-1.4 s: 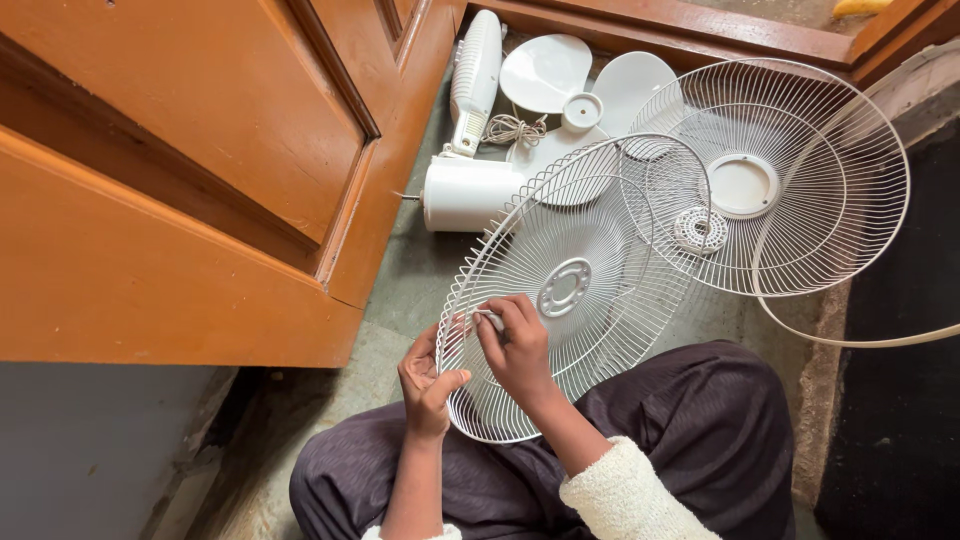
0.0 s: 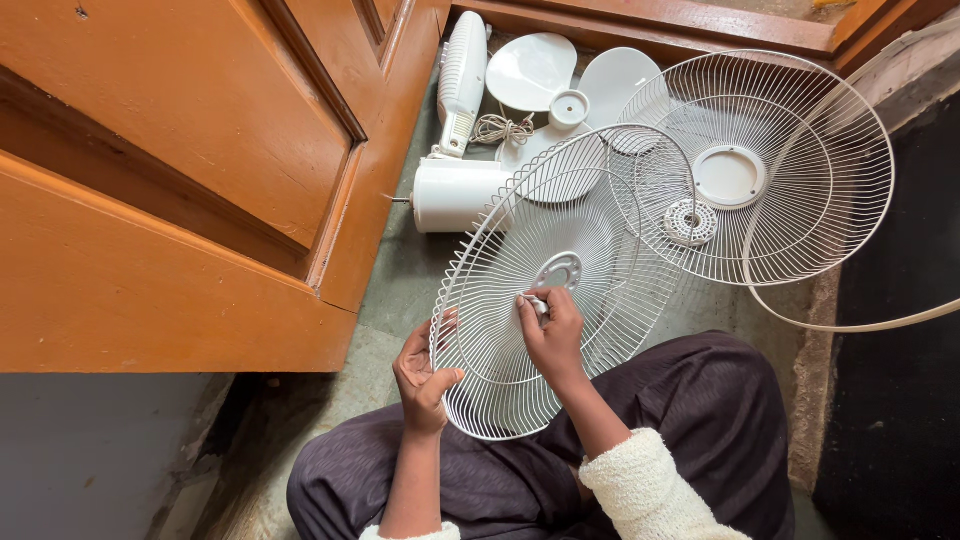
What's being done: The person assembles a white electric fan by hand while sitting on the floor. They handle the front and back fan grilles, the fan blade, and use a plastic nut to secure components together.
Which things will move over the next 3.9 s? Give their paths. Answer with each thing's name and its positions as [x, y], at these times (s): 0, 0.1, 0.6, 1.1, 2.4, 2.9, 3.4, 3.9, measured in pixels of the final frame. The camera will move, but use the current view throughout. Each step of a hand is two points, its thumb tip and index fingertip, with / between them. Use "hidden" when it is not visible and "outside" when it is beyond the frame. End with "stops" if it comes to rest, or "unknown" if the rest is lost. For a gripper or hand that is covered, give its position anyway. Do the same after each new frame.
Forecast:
small white cloth wad: [535, 305] [531, 307] [498, 318] [483, 330] [520, 305] [529, 298] [537, 298] [546, 304]
right hand: [520, 299]/[529, 297] [514, 301]/[523, 300] [485, 314]/[492, 310] [470, 329]/[475, 322] [510, 303]/[515, 295] [519, 295]/[526, 288] [522, 298]/[534, 291] [535, 306]/[538, 294]

